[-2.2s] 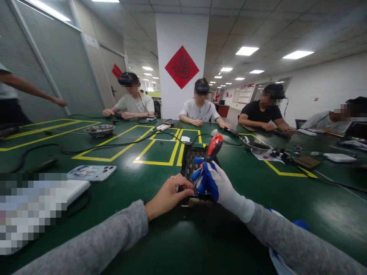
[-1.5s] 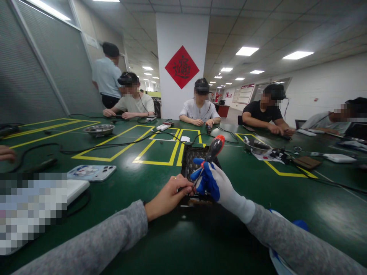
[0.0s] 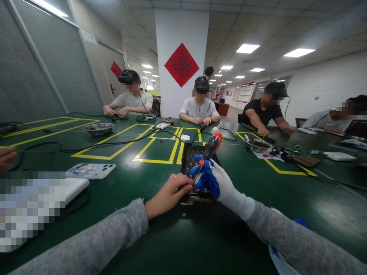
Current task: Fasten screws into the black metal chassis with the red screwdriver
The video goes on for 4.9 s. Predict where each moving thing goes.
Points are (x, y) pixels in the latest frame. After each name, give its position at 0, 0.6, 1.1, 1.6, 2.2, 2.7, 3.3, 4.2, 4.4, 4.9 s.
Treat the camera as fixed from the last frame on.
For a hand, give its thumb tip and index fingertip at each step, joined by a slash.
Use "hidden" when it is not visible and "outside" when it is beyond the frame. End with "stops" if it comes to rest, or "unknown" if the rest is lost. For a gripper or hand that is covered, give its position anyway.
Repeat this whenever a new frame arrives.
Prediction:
red and black screwdriver: (206, 156) (205, 155) (208, 155) (209, 156) (208, 157) (208, 158) (225, 147) (222, 153) (222, 153) (217, 157)
left hand: (193, 187)/(195, 189) (195, 192)/(193, 189) (194, 188)/(192, 188) (194, 189)/(192, 189) (193, 188)/(193, 190) (194, 190)/(193, 191) (190, 182)/(193, 178) (184, 179)/(177, 184) stops
right hand: (207, 162)/(198, 158) (206, 162)/(197, 158) (208, 161)/(199, 157) (209, 161)/(201, 155) (210, 161)/(200, 156) (210, 161)/(201, 156) (218, 152)/(212, 149) (216, 155)/(214, 158) (216, 156)/(215, 157) (212, 159)/(209, 157)

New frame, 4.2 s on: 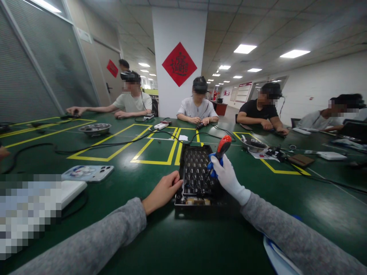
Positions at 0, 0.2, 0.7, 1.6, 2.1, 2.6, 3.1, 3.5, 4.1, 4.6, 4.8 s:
red and black screwdriver: (219, 154) (219, 155) (214, 159) (223, 156) (241, 162) (227, 162) (224, 168) (225, 175) (227, 168) stops
left hand: (182, 181)/(175, 185) (183, 180)/(176, 185) (182, 181)/(175, 186) (195, 175)/(195, 173) (193, 171)/(196, 171) (194, 172)/(193, 174) (193, 171)/(192, 174) (192, 169)/(192, 174) (194, 170)/(193, 171) stops
right hand: (213, 157)/(212, 159) (214, 157)/(212, 158) (209, 161)/(206, 159) (221, 153)/(214, 154) (233, 153)/(233, 154) (220, 161)/(221, 156) (225, 165)/(220, 162) (221, 161)/(221, 164) (201, 174)/(200, 171) (203, 171)/(203, 176) (204, 169)/(203, 172)

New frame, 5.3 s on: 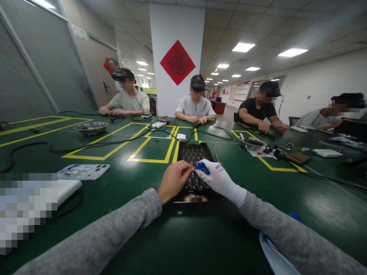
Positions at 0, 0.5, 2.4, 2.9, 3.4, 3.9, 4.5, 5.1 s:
red and black screwdriver: (220, 163) (220, 163) (220, 163) (220, 163) (220, 163) (220, 163) (227, 159) (232, 109)
left hand: (193, 170)/(194, 171) (195, 168)/(197, 178) (198, 172)/(203, 186) (197, 170)/(203, 185) (186, 162)/(182, 171) (176, 162)/(169, 167) (180, 164)/(171, 171) (208, 177)/(204, 175)
right hand: (198, 170)/(199, 171) (203, 186)/(206, 185) unknown

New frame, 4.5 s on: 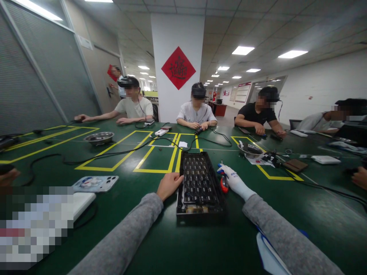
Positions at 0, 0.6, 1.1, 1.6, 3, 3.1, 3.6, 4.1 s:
red and black screwdriver: (223, 179) (217, 164) (216, 167) (214, 169) (215, 168) (215, 169) (210, 169) (211, 168)
left hand: (183, 177)/(174, 183) (207, 192)/(204, 190) (208, 193)/(204, 193) (206, 195)/(205, 197) stops
right hand: (224, 177)/(219, 174) (216, 167)/(211, 167) unknown

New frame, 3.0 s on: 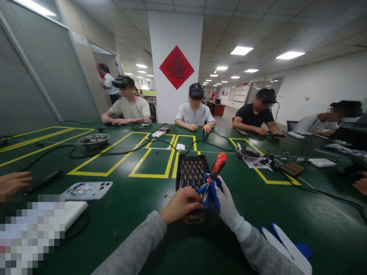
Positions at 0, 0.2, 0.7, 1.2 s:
right hand: (215, 185)/(210, 176) (214, 183)/(207, 177) (211, 186)/(203, 182) (212, 185)/(204, 184)

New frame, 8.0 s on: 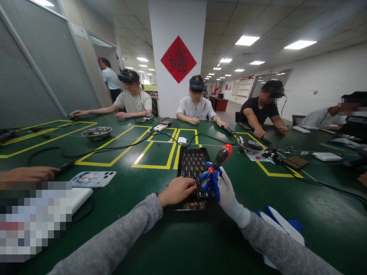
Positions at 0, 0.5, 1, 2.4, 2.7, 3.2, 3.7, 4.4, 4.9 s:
left hand: (196, 187)/(195, 191) (197, 186)/(195, 190) (196, 186)/(194, 191) (197, 180)/(201, 188) (191, 182)/(198, 194) (192, 181)/(198, 197) (193, 182)/(197, 198) (201, 194)/(200, 197) (198, 187)/(196, 192)

